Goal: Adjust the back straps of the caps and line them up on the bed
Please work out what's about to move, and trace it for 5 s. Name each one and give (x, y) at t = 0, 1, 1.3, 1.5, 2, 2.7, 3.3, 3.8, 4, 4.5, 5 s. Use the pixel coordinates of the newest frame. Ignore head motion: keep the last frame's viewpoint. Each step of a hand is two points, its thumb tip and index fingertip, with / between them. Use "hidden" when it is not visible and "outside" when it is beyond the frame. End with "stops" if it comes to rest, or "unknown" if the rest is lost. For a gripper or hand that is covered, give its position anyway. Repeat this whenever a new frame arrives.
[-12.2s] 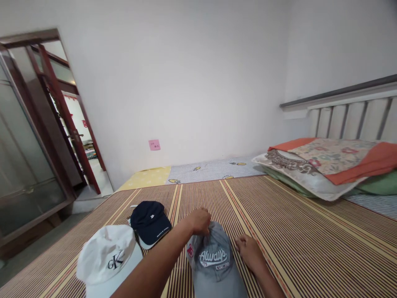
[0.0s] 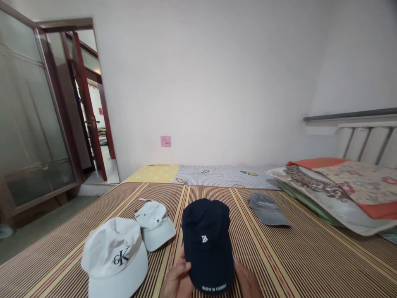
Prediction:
navy baseball cap: (207, 243) (219, 251) (223, 255) (220, 260) (222, 266) (221, 263) (215, 262) (217, 260) stops
left hand: (189, 262)/(189, 239) (192, 237)/(193, 234) (199, 243)/(195, 251) (200, 246)/(194, 255) (210, 270)/(210, 262) (210, 266)/(205, 267) (204, 246)/(201, 250) (204, 248)/(203, 250) (205, 251)/(206, 255) (205, 254)/(204, 260) (206, 258)/(206, 261)
right hand: outside/(227, 264) (245, 249)/(239, 237) (241, 250)/(236, 249) (241, 259)/(236, 259) (239, 249)/(231, 244) outside/(222, 292) (238, 296)/(232, 287) (226, 254)/(220, 260) (227, 244)/(226, 261) (219, 252)/(219, 264) (218, 260)/(218, 272)

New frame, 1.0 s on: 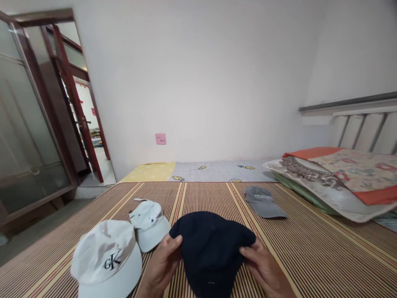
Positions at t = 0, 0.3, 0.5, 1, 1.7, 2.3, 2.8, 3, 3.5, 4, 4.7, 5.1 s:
navy baseball cap: (211, 250) (216, 254) (214, 259) (216, 264) (214, 262) (208, 262) (209, 259) (211, 260) (211, 261) (211, 262) (213, 262) (216, 263)
left hand: (182, 237)/(184, 234) (191, 243)/(187, 252) (194, 245)/(188, 255) (203, 270)/(204, 260) (202, 267)/(198, 267) (196, 246)/(194, 250) (196, 248)/(196, 250) (196, 252)/(198, 255) (197, 254)/(197, 260) (198, 258)/(199, 261) (203, 256)/(200, 266) (205, 256)/(199, 267)
right hand: (238, 246)/(232, 234) (234, 248)/(229, 246) (235, 256)/(231, 256) (233, 246)/(225, 242) outside/(215, 293) (231, 295)/(225, 287) (218, 253)/(212, 260) (219, 243)/(218, 260) (211, 251)/(211, 264) (210, 260)/(211, 272) (210, 256)/(210, 265) (223, 265)/(225, 273)

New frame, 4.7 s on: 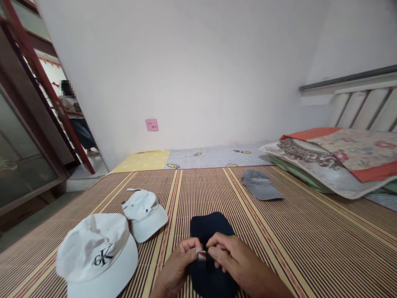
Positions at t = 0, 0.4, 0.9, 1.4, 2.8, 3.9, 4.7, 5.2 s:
left hand: (201, 248)/(198, 257) (204, 247)/(197, 258) (209, 254)/(204, 262) (209, 253)/(204, 263) (209, 250)/(203, 254) (191, 232)/(198, 244) (197, 238)/(192, 246) (197, 242)/(193, 248)
right hand: (209, 248)/(209, 256) (223, 256)/(226, 263) (218, 261)/(216, 269) (216, 256)/(217, 265) (219, 255)/(220, 260) (216, 254)/(209, 250) (235, 256)/(237, 260) (230, 241)/(233, 250)

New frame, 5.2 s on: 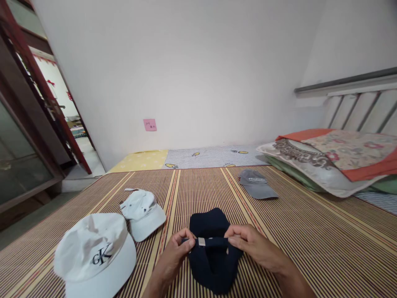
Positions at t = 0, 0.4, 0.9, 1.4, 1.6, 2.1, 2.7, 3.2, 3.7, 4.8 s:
left hand: (195, 239)/(191, 246) (199, 243)/(192, 248) (198, 244)/(191, 247) (196, 255)/(194, 249) (195, 256)/(191, 254) (193, 252)/(190, 250) (205, 258)/(199, 254) (206, 259)/(200, 251) (196, 245)/(193, 237) (185, 247)/(193, 223)
right hand: (227, 238)/(229, 247) (214, 255)/(204, 235) (219, 262)/(207, 242) (225, 249)/(220, 249) (223, 245)/(219, 246) (223, 241)/(220, 243) (209, 256)/(209, 262) (210, 259)/(211, 264) (227, 259)/(223, 254) (240, 238)/(224, 217)

